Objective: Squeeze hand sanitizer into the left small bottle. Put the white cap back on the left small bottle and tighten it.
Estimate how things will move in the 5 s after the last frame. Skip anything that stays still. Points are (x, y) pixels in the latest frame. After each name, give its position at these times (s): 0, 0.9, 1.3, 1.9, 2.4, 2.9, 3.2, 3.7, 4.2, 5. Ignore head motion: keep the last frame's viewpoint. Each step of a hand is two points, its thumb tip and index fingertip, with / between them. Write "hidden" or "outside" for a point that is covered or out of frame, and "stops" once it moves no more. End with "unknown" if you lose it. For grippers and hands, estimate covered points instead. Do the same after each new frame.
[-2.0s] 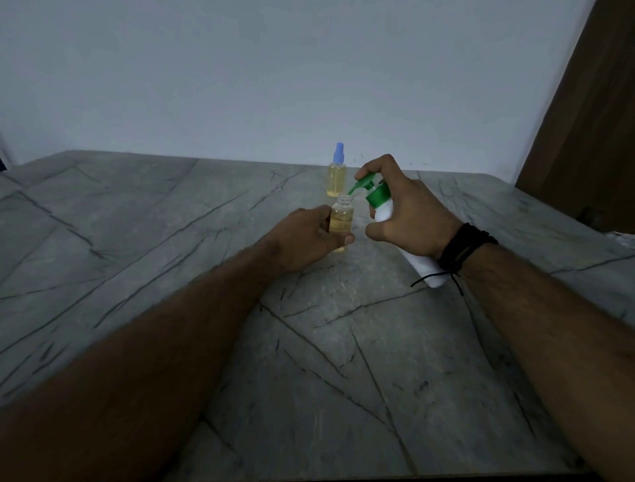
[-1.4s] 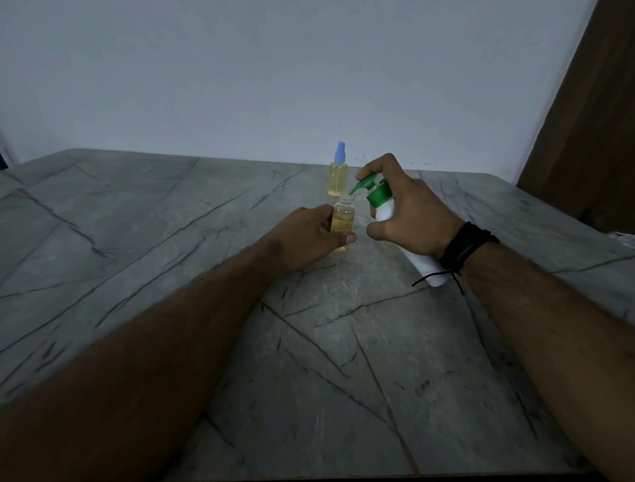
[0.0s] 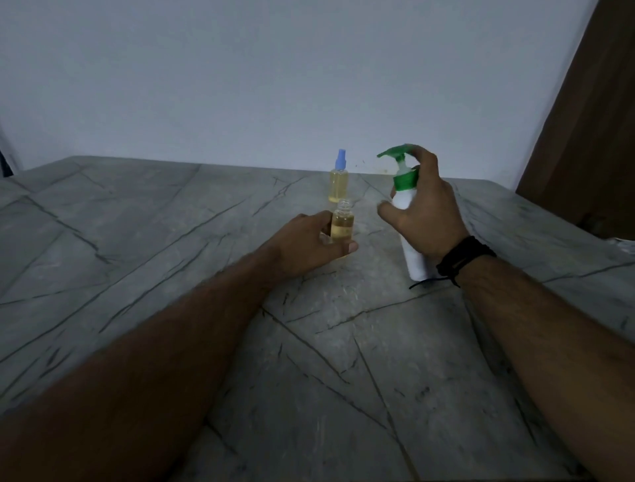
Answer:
white pump bottle with green top: (409, 224) (411, 207) (417, 206) stops
white spray cap with tube: hidden (325, 233) (318, 229) (303, 213) (291, 199) (314, 126) (325, 136) (321, 141) (346, 186) (344, 194)
left hand: (359, 239)/(343, 231) (320, 231)/(324, 221) (318, 230)/(332, 228) (326, 232)/(327, 229) (290, 208)/(285, 192) (322, 128)/(316, 123) (332, 141)/(323, 133) (327, 147)/(319, 137) (350, 193)/(344, 178) (361, 199)/(346, 190)
right hand: (381, 204)/(401, 153) (386, 192)/(446, 158) (382, 202)/(401, 169) (329, 232)/(343, 211) (328, 231)/(342, 208) (331, 228)/(343, 207) (329, 229)/(344, 208) (330, 229)/(343, 207) (329, 231)/(344, 211) (328, 230)/(348, 195)

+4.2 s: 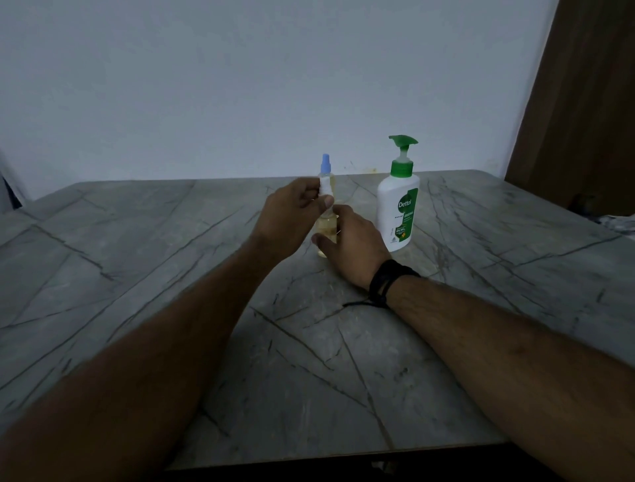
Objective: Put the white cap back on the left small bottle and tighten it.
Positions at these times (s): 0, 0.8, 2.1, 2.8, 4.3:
right hand: (314, 234)/(328, 213) (313, 233)/(331, 198) (315, 233)/(333, 196) (315, 233)/(332, 197) (315, 233)/(337, 194)

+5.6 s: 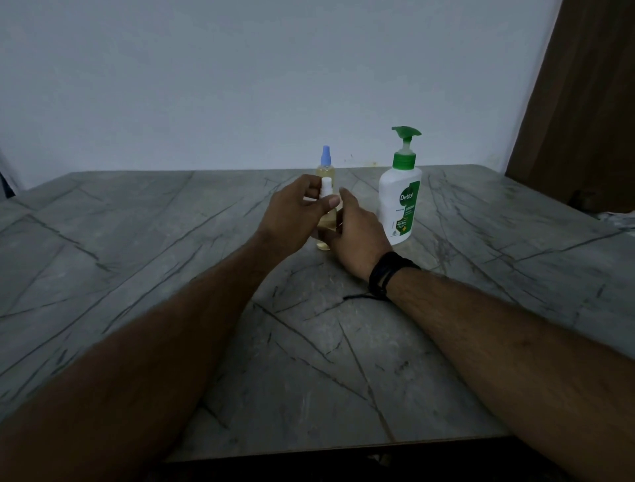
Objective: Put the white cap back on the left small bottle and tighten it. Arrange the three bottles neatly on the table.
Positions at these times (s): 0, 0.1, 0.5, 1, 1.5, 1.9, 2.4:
white pump bottle with green top: (400, 196) (400, 196) (400, 196) (398, 197) (395, 195) (385, 174) (376, 160)
small clear bottle: (328, 223) (329, 224) (324, 220) (324, 226) (323, 223) (284, 194) (281, 185)
white spray cap with tube: (327, 191) (328, 192) (325, 192) (325, 192) (323, 190) (283, 167) (279, 163)
left hand: (334, 193)/(327, 182) (337, 203)/(327, 185) (339, 224)/(324, 205) (339, 231)/(317, 219) (334, 235)/(316, 219) (292, 204)/(279, 192) (290, 196)/(267, 178)
right hand: (314, 224)/(335, 188) (316, 227)/(338, 186) (319, 240)/(340, 185) (372, 234)/(428, 183) (357, 229)/(404, 201) (351, 203)/(394, 185) (346, 181)/(389, 165)

